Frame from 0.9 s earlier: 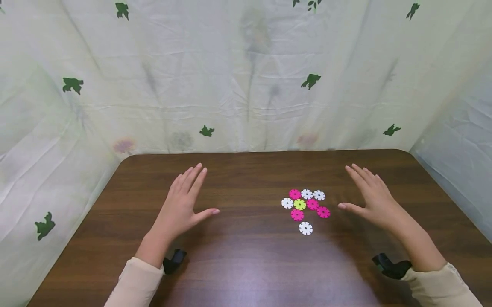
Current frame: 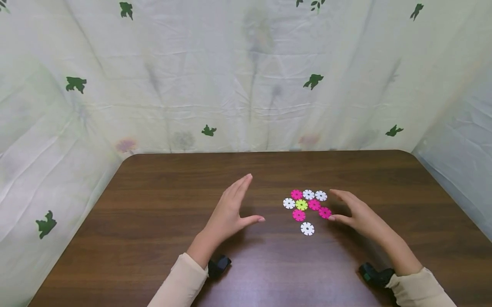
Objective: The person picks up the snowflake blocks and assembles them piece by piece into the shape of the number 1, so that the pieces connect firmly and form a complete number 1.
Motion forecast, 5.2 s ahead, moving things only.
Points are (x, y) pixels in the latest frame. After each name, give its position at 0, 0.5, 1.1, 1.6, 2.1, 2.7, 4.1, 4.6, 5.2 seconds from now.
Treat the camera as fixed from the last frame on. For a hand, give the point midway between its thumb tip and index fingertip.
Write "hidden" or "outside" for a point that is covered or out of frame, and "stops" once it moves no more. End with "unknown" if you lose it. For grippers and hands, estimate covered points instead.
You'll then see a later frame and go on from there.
pink snowflake block: (299, 216) (299, 216) (299, 216) (299, 216) (299, 216) (286, 205) (262, 190) (267, 196) (267, 198)
pink snowflake block: (325, 212) (325, 212) (325, 212) (326, 212) (326, 213) (321, 211) (285, 188) (281, 192) (280, 194)
left hand: (251, 198) (269, 207) (284, 217) (291, 216) (292, 215) (279, 205) (255, 193) (261, 197) (262, 199)
right hand: (322, 204) (317, 210) (316, 211) (316, 211) (317, 213) (315, 210) (281, 190) (276, 195) (274, 197)

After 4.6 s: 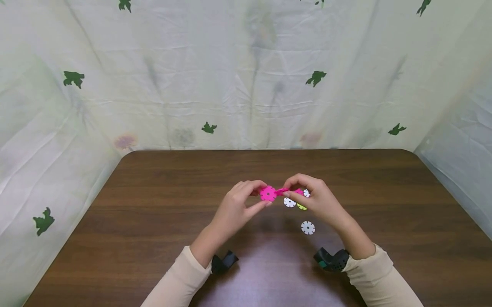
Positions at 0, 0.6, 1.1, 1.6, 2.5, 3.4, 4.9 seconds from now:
pink snowflake block: (268, 194) (269, 196) (267, 196) (268, 196) (266, 195) (255, 192) (252, 186)
pink snowflake block: (282, 191) (282, 193) (280, 193) (279, 193) (277, 194) (265, 192) (262, 187)
left hand: (262, 196) (263, 198) (262, 198) (263, 197) (268, 198) (259, 194) (255, 188)
right hand: (277, 194) (275, 196) (274, 195) (271, 197) (272, 193) (294, 203) (299, 218)

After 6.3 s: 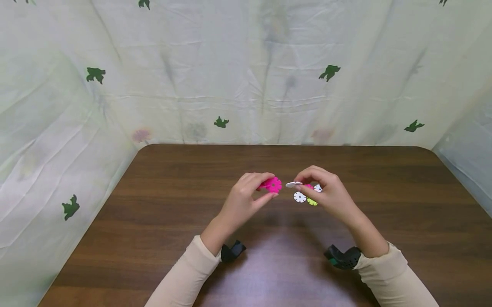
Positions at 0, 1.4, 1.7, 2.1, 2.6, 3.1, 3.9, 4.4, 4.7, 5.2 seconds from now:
pink snowflake block: (264, 185) (267, 194) (267, 193) (265, 190) (266, 190) (262, 197) (258, 194) stops
pink snowflake block: (274, 185) (275, 193) (276, 192) (275, 189) (276, 191) (271, 194) (269, 190) stops
white snowflake block: (294, 184) (287, 191) (286, 190) (287, 186) (287, 188) (283, 192) (281, 187) stops
right hand: (289, 187) (281, 193) (281, 194) (284, 189) (284, 190) (281, 192) (309, 181) (322, 182) (325, 185) (326, 191)

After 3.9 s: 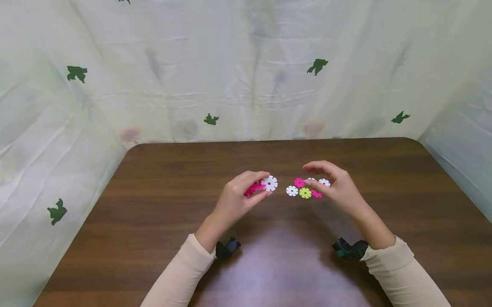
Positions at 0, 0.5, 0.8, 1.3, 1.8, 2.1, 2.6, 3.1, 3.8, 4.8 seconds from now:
white snowflake block: (324, 183) (324, 183) (324, 183) (324, 183) (322, 188) (322, 189) (325, 188) (321, 181) (302, 176) (284, 187)
right hand: (298, 176) (312, 176) (315, 179) (317, 185) (317, 188) (318, 187) (317, 187) (315, 180) (297, 175) (278, 188)

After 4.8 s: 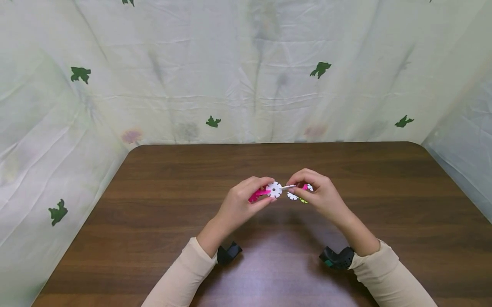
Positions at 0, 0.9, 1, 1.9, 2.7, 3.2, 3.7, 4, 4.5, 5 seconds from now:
white snowflake block: (274, 189) (274, 192) (272, 191) (267, 197) (262, 194) stops
white snowflake block: (289, 187) (286, 190) (285, 189) (279, 195) (273, 192) stops
pink snowflake block: (319, 198) (319, 198) (319, 198) (319, 198) (319, 198) (319, 198) (318, 199) (319, 198) (315, 187) (301, 182)
right hand: (282, 190) (279, 192) (280, 191) (275, 195) (302, 184) (311, 192) (311, 199) (311, 197) (311, 187) (297, 183)

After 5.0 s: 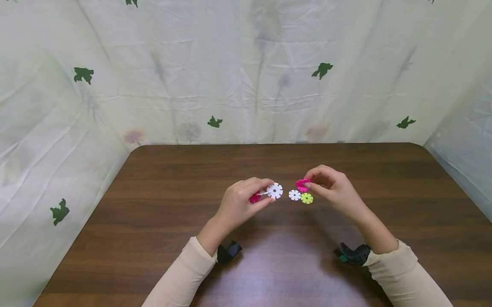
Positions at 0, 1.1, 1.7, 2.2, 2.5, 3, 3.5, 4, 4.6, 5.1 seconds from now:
white snowflake block: (274, 190) (276, 193) (277, 194) (275, 194) (271, 195) (268, 198) (264, 193) stops
pink snowflake block: (303, 182) (289, 192) (288, 193) (286, 192) (283, 193) (279, 196) (274, 191) stops
right hand: (298, 184) (285, 194) (283, 195) (282, 195) (280, 195) (277, 195) (298, 178) (306, 180) (307, 187) (307, 181)

